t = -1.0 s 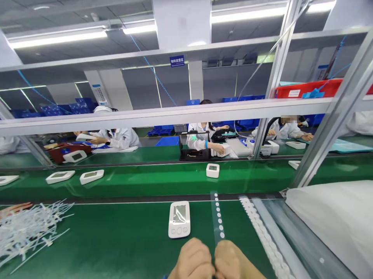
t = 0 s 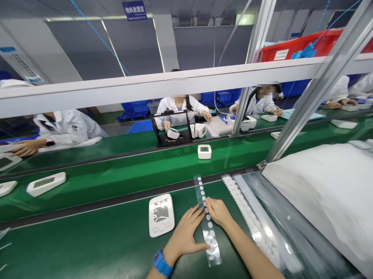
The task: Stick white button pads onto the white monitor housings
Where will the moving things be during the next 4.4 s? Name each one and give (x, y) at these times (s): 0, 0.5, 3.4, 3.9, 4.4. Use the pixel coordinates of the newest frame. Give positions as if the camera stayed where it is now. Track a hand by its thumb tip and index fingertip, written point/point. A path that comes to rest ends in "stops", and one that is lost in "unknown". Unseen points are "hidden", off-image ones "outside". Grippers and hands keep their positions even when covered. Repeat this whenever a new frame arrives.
clear strip of white button pads: (207, 220) (204, 210) hidden (197, 209) (196, 212)
left hand: (210, 252)/(208, 212) (206, 231)/(205, 210) (155, 202)/(160, 195) (153, 204)/(158, 198) (152, 200)/(156, 201)

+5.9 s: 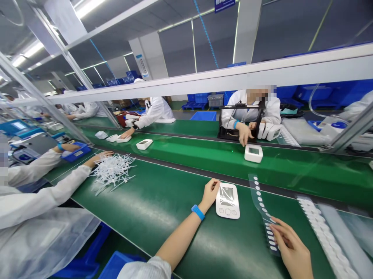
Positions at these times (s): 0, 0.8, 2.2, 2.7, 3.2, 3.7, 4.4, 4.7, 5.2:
clear strip of white button pads: (264, 215) (264, 213) hidden hidden hidden (289, 243) (296, 250) (316, 271) outside
white monitor housing: (144, 144) (144, 144) (158, 144) (161, 145) (181, 168) outside (269, 254) (272, 256) (266, 250)
left hand: (220, 183)/(221, 185) (220, 183)/(222, 185) (164, 150)/(152, 146) (165, 149)/(159, 145) (181, 177)/(175, 170) outside/(272, 266) outside/(249, 234) outside/(260, 252) outside

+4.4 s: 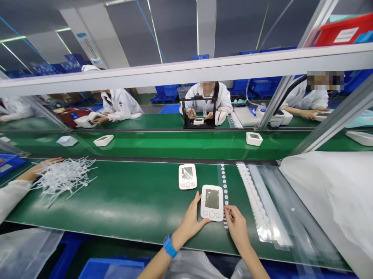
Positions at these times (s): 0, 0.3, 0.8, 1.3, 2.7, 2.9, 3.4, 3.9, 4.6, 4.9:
white monitor housing: (187, 176) (187, 176) (187, 176) (187, 176) (187, 176) (187, 176) (187, 176) (187, 176) (190, 170) (199, 159)
clear strip of white button pads: (224, 194) (231, 202) (228, 222) (202, 235) (162, 198) stops
left hand: (209, 221)/(200, 194) (207, 220)/(204, 202) (222, 235)/(224, 223) (191, 259)/(196, 247) (169, 200)/(169, 198) (168, 200)/(169, 198) (168, 200)/(169, 198) (177, 192)/(174, 186) (198, 179)/(181, 163) (194, 178)/(177, 159)
right hand: (226, 209)/(224, 211) (234, 213)/(233, 212) (229, 236)/(223, 231) (201, 260)/(193, 259) (204, 209)/(208, 216) (204, 209)/(208, 216) (204, 210)/(208, 217) (205, 209)/(212, 215) (203, 182)/(204, 178) (204, 153)/(200, 153)

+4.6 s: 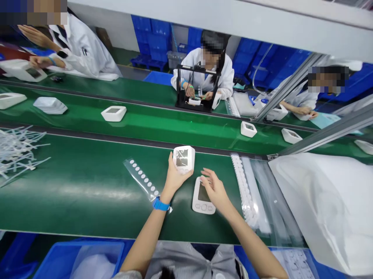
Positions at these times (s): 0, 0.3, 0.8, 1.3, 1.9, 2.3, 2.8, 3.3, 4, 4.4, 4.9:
white monitor housing: (184, 159) (196, 147) (225, 106) (220, 101) hidden hidden hidden (217, 102) stops
clear strip of white button pads: (146, 184) (146, 184) (146, 184) (146, 183) (159, 154) (158, 152) (152, 147) (172, 165) (190, 172) (175, 180) (175, 180)
white monitor housing: (114, 113) (114, 113) (114, 113) (114, 113) (114, 113) (137, 114) (170, 165) (170, 183) stops
right hand: (202, 177)/(201, 171) (206, 144)/(200, 142) (227, 99)/(228, 100) (224, 97)/(225, 97) (144, 127)/(152, 122) (127, 118)/(143, 109) (183, 176)/(166, 150) (178, 178)/(174, 176) (197, 191)/(193, 192) (211, 208)/(213, 210) (212, 207)/(214, 212)

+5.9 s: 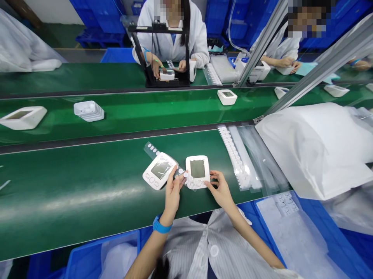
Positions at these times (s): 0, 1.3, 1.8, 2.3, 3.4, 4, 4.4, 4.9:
clear strip of white button pads: (169, 164) hidden (168, 170) (162, 167) (164, 169) (154, 167) stops
white monitor housing: (198, 171) (199, 71) stops
right hand: (206, 181)/(210, 172) (197, 70)/(199, 68) (185, 98)/(185, 100) (184, 183)/(179, 185) (185, 181)/(181, 183) (192, 172)/(192, 174) stops

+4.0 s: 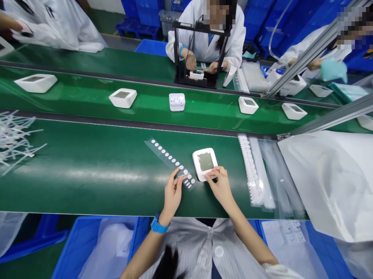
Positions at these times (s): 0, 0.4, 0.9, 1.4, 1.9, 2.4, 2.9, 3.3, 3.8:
left hand: (182, 178)/(180, 169) (182, 177)/(179, 168) (182, 178)/(181, 169) (182, 178)/(182, 171) (188, 180)/(187, 173) (185, 179)/(185, 173) stops
right hand: (207, 175)/(206, 178) (206, 175)/(206, 178) (206, 175)/(206, 178) (208, 174)/(209, 173) (198, 182)/(194, 183) (200, 182)/(198, 184) (217, 172)/(217, 174) stops

